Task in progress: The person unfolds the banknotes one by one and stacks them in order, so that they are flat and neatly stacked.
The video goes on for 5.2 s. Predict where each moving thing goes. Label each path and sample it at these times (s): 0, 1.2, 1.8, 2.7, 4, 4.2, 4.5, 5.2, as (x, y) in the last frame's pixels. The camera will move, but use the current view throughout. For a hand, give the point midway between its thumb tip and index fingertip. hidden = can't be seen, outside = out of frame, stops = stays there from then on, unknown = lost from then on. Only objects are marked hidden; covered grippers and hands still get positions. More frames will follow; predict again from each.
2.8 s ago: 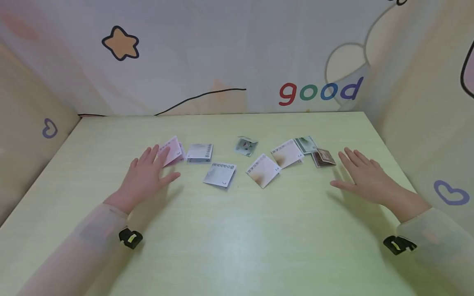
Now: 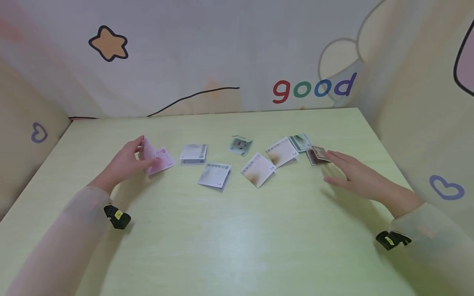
pink 100 banknote: (154, 159) (153, 173) (179, 184) (227, 197) (258, 198) (257, 198) (255, 196) (250, 195)
left hand: (160, 147) (150, 155) (174, 163) (224, 175) (251, 177) (248, 176) (247, 176) (236, 188)
right hand: (321, 165) (315, 166) (312, 167) (300, 173) (265, 198) (265, 198) (263, 198) (267, 195)

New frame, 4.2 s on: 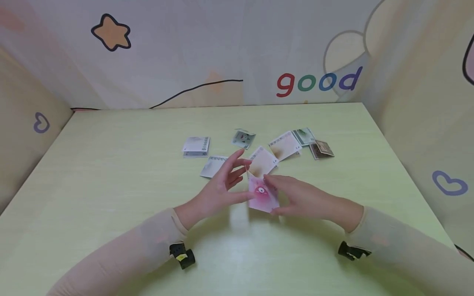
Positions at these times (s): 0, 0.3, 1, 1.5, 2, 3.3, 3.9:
pink 100 banknote: (259, 192) (258, 190) (252, 188) (253, 200) (253, 203) (251, 208) (252, 207)
left hand: (251, 169) (250, 169) (238, 181) (243, 205) (246, 212) (255, 228) (252, 228)
right hand: (267, 192) (265, 191) (269, 189) (267, 199) (267, 202) (261, 213) (261, 211)

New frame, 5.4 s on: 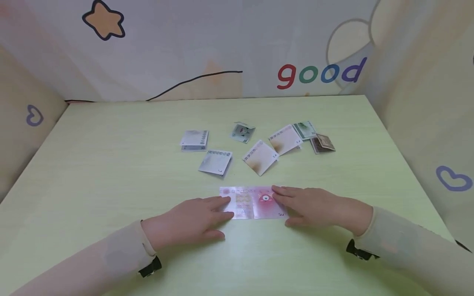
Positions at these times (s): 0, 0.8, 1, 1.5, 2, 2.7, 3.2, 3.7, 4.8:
green 50 banknote: (216, 163) (216, 163) (216, 163) (216, 163) (218, 162) (218, 162) (217, 159) (212, 155) (234, 160)
left hand: (232, 221) (220, 187) (218, 171) (221, 159) (225, 160) (227, 161) (225, 155) (218, 148) (231, 146)
right hand: (278, 206) (274, 200) (275, 199) (275, 202) (274, 199) (275, 198) (276, 197) (275, 204) (269, 177)

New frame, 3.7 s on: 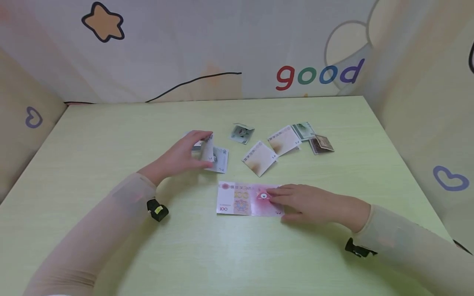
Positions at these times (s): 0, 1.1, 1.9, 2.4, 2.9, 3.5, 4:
green 50 banknote: (212, 156) (233, 161) (250, 174) stops
left hand: (217, 149) (231, 147) (245, 154) (248, 154) (243, 155) (236, 162) (234, 170)
right hand: (274, 204) (269, 178) (260, 173) (259, 174) (262, 175) (268, 176) (270, 175)

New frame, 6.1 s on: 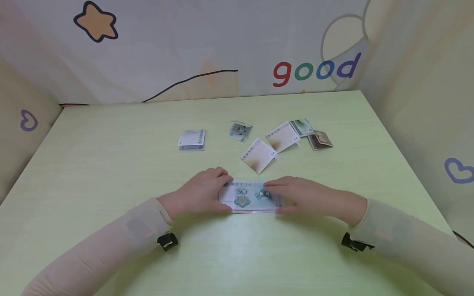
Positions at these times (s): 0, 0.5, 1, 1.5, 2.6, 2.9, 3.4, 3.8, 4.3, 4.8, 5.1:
green 50 banknote: (192, 140) (192, 140) (192, 140) (192, 140) (192, 140) (192, 140) (192, 140) (192, 139) (189, 144) (194, 142) (200, 144)
left hand: (236, 192) (235, 194) (233, 195) (226, 193) (189, 144) (187, 143) (188, 144) (188, 144) (185, 138) (182, 132) (185, 132)

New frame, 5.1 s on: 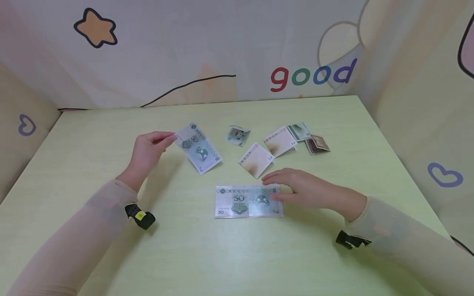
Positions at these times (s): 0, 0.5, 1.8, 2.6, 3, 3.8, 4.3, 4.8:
green 50 banknote: (198, 148) (205, 150) (242, 167) (244, 173) (243, 178) (246, 175) (248, 185) (249, 192)
left hand: (183, 136) (189, 139) (221, 159) (220, 167) (227, 177) (237, 178) (235, 187) (237, 192)
right hand: (267, 188) (266, 180) (257, 172) (260, 173) (258, 175) (257, 177) (264, 182) (267, 188)

